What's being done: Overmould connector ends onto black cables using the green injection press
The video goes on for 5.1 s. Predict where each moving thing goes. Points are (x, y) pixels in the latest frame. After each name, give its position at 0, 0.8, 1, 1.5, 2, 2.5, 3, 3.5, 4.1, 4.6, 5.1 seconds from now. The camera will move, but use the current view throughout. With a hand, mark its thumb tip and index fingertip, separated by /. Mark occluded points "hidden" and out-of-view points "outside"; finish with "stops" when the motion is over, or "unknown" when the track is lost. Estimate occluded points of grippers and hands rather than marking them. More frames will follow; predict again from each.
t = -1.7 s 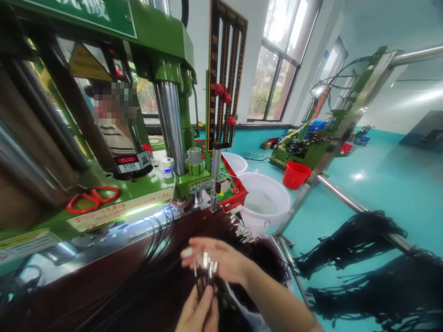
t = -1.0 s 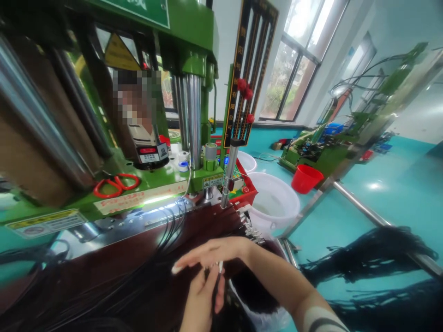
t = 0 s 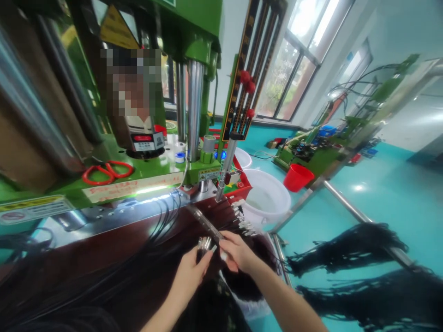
slotted metal jig bar: (208, 226) (215, 224) (214, 222) (213, 222) (211, 223) (208, 224) (209, 225) (204, 229) stops
left hand: (213, 249)/(207, 259) (208, 241)/(209, 247) (211, 239)/(208, 247) (218, 241)/(213, 252) (208, 234)/(203, 242) (211, 237)/(206, 248) (199, 234)/(197, 242) (204, 236)/(196, 247) (194, 235)/(193, 245) (194, 235)/(189, 252) (178, 234)/(180, 246)
right hand: (221, 242)/(214, 239) (224, 236)/(217, 230) (226, 235)/(219, 228) (226, 236)/(217, 229) (224, 237)/(217, 230) (223, 239)/(214, 232) (222, 238)/(214, 232) (220, 242)/(211, 235) stops

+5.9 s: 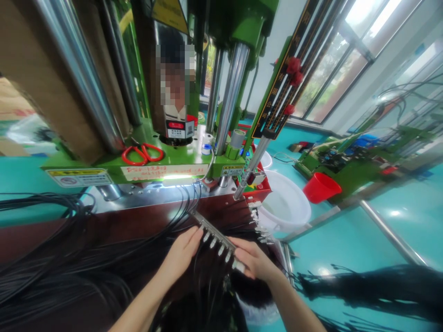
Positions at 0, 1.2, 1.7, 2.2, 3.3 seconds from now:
slotted metal jig bar: (215, 233) (182, 210) (172, 219) stops
bunch of black cables with connectors: (209, 258) (189, 225) (176, 235) stops
right hand: (234, 249)/(224, 239) (205, 210)/(204, 209) (242, 205)/(222, 191) (231, 220)/(206, 212) (217, 234)/(202, 228)

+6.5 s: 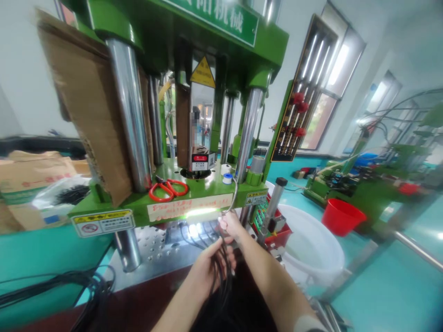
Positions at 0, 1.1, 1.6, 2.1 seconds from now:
slotted metal jig bar: hidden (208, 244) (207, 251) (203, 257)
bunch of black cables with connectors: (220, 263) hidden hidden (56, 299)

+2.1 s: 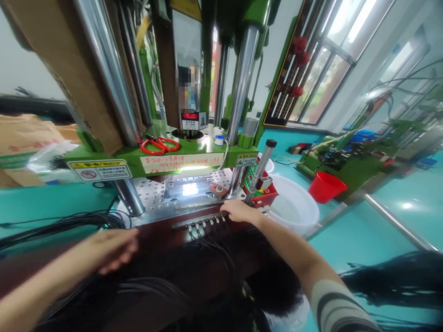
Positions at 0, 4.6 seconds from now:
bunch of black cables with connectors: (213, 244) (200, 212)
left hand: (139, 237)/(133, 241) (192, 182)/(191, 181)

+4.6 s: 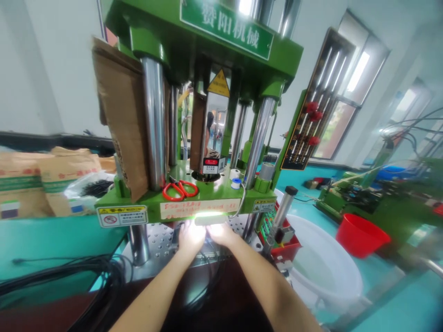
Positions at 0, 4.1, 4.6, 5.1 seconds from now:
bunch of black cables with connectors: (208, 266) (222, 259) stops

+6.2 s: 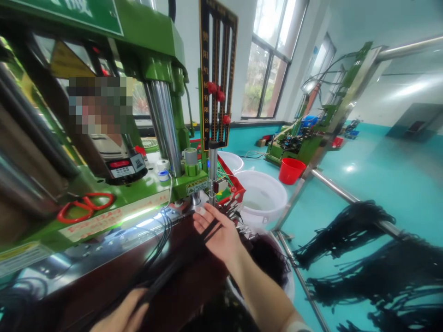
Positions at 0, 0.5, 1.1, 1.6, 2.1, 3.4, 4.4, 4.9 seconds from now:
slotted metal jig bar: (144, 236) (144, 236) (144, 236) (144, 236) (144, 236) (161, 231) (194, 231) (195, 233)
bunch of black cables with connectors: (181, 260) (215, 252) (194, 226) (210, 240) (194, 285) (164, 276) (197, 267) (191, 267)
right hand: (213, 214)/(205, 209) (215, 231)/(203, 232) (214, 235)/(209, 231) (221, 224)/(207, 213) (189, 270)/(176, 267) (188, 225)/(182, 222) (210, 247)/(202, 244) (211, 245)/(204, 240)

